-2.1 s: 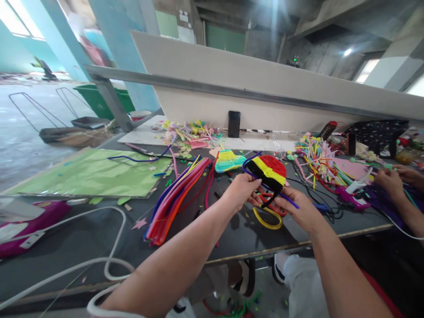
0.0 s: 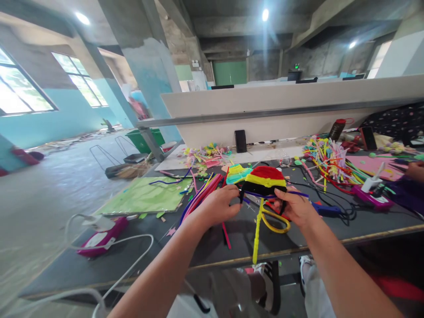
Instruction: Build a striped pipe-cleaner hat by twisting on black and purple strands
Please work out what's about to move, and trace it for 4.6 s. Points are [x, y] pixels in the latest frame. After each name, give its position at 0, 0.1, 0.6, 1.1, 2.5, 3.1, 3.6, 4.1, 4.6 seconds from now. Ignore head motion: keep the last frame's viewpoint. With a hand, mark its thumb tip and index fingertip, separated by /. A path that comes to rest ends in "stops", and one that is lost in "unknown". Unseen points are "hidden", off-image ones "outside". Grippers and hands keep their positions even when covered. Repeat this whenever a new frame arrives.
red, yellow and black striped pipe-cleaner hat with purple strand and yellow stem: [263, 181] [262, 181] [259, 184] [260, 183] [245, 195] [240, 195] [247, 195] [245, 211] [249, 202]
left hand: [243, 210]/[244, 204] [240, 208]/[240, 203] [216, 180]/[227, 180] [254, 211]/[251, 205] [251, 206]/[247, 215] [247, 205]/[244, 213] [254, 212]/[254, 213] [237, 215]/[236, 197] [253, 195]/[257, 190]
right hand: [275, 191]/[275, 192] [274, 191]/[274, 192] [269, 193]/[269, 193] [270, 192]/[270, 194] [272, 200]/[270, 207] [264, 207]/[266, 206] [264, 201]/[264, 206] [261, 207]/[263, 212] [271, 197]/[269, 199]

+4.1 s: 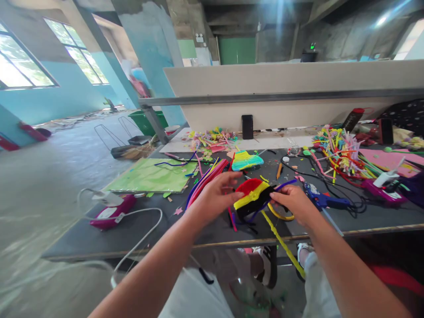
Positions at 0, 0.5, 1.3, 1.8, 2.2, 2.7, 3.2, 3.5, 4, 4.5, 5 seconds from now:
red, yellow and black striped pipe-cleaner hat with purple strand and yellow stem: [252, 197] [258, 189] [260, 194] [262, 196] [263, 196] [263, 196] [259, 196] [260, 196] stops
left hand: [247, 201]/[245, 183] [263, 181]/[267, 177] [264, 186]/[268, 181] [267, 188]/[270, 182] [267, 188]/[270, 180] [274, 175]/[274, 177] [279, 173]/[274, 176] [275, 171]/[274, 174] [273, 178]/[273, 177] [270, 184]/[280, 178] [275, 178]/[275, 180]
right hand: [270, 194]/[271, 200] [282, 185]/[279, 187] [272, 193]/[276, 190] [274, 189]/[275, 186] [273, 186]/[275, 185] [273, 186]/[277, 185] [268, 187]/[272, 186] [268, 188]/[273, 187] stops

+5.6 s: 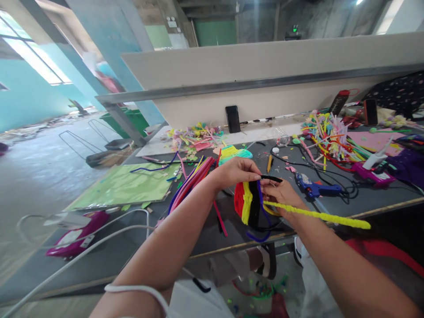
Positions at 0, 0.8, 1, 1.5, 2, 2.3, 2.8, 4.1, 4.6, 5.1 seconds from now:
red, yellow and black striped pipe-cleaner hat with purple strand and yellow stem: [247, 202] [245, 205] [240, 204] [237, 201] [236, 203] [228, 205] [225, 205] [230, 206] [249, 177] [248, 180]
left hand: [262, 179]/[262, 177] [257, 176]/[264, 171] [256, 177]/[262, 171] [256, 181]/[261, 173] [259, 181]/[257, 185] [256, 187]/[255, 190] [255, 189]/[254, 191] [257, 197]/[257, 198] [226, 168]/[225, 162] [249, 196]/[250, 197]
right hand: [258, 190]/[261, 185] [259, 189]/[261, 186] [262, 185]/[258, 182] [259, 189]/[259, 185] [257, 193]/[258, 188] [260, 193]/[260, 195] [278, 175]/[275, 177] [259, 203]/[260, 206] [270, 183]/[269, 185] [265, 186]/[265, 188]

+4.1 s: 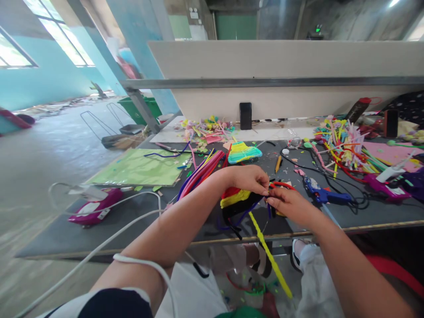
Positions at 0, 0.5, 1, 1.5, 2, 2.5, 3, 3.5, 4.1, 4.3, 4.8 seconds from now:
red, yellow and black striped pipe-cleaner hat with purple strand and yellow stem: [237, 200] [260, 174] [258, 177] [259, 181] [256, 179] [251, 178] [257, 185] [259, 185] [260, 189] [262, 190] [255, 209]
left hand: [266, 195]/[265, 195] [238, 162]/[238, 157] [256, 193]/[257, 193] [253, 194]/[255, 195] [245, 185]/[243, 170] [249, 187]/[250, 181] [257, 193]/[255, 182] [259, 196]/[259, 189] [262, 199]/[263, 195] [261, 204]/[262, 188] [270, 209]/[273, 197]
right hand: [266, 200]/[267, 204] [280, 182]/[278, 184] [275, 184]/[273, 186] [271, 195]/[268, 192] [275, 190]/[270, 188] [270, 192]/[270, 188] [271, 201]/[275, 200] [272, 198]/[280, 202] [272, 200]/[280, 203] [275, 199]/[282, 200] [270, 210]/[276, 214]

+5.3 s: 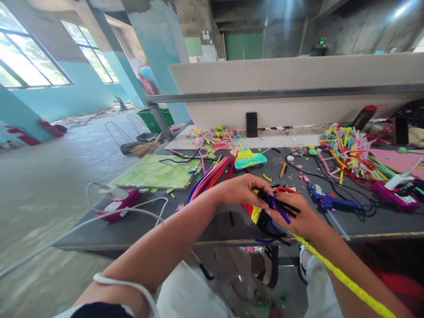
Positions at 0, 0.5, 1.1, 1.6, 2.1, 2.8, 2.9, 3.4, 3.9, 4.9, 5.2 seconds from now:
red, yellow and black striped pipe-cleaner hat with purple strand and yellow stem: [257, 210] [256, 205] [258, 201] [261, 185] [260, 210] [261, 212] [261, 213] [259, 217] [254, 221] stops
left hand: [269, 210]/[275, 203] [266, 187]/[270, 185] [259, 180]/[261, 180] [249, 169]/[249, 168] [264, 189]/[266, 188] [267, 199]/[273, 193] [266, 201]/[273, 195] [269, 200]/[275, 198] [273, 199]/[275, 203] [269, 196]/[271, 200] [269, 198]/[273, 200]
right hand: [269, 215]/[273, 214] [271, 199]/[273, 203] [275, 194]/[273, 188] [277, 186]/[275, 175] [271, 199]/[276, 200] [273, 204]/[278, 202] [273, 205]/[277, 202] [282, 193]/[281, 191] [281, 207]/[279, 203] [271, 207]/[266, 202] [277, 197]/[276, 197]

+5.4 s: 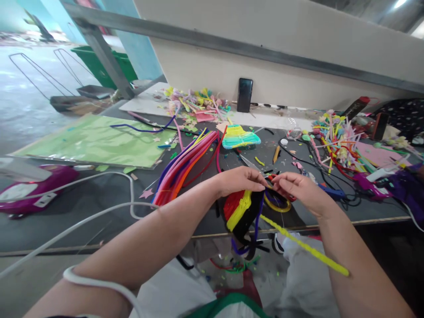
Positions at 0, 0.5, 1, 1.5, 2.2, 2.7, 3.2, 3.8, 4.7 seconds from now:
red, yellow and black striped pipe-cleaner hat with purple strand and yellow stem: [240, 211] [284, 148] [261, 144] [263, 150] stops
left hand: [267, 190]/[267, 187] [256, 154]/[255, 154] [267, 166]/[267, 171] [268, 171]/[267, 172] [262, 162]/[262, 166] [267, 174]/[265, 175] [267, 171]/[267, 172] [268, 169]/[267, 166] [268, 169]/[268, 169]
right hand: [276, 183]/[272, 184] [311, 159]/[308, 163] [285, 163]/[280, 164] [278, 174]/[272, 179] [286, 172]/[283, 175] [295, 169]/[294, 173] [293, 168]/[293, 173] [287, 169]/[284, 173] [285, 170]/[287, 171]

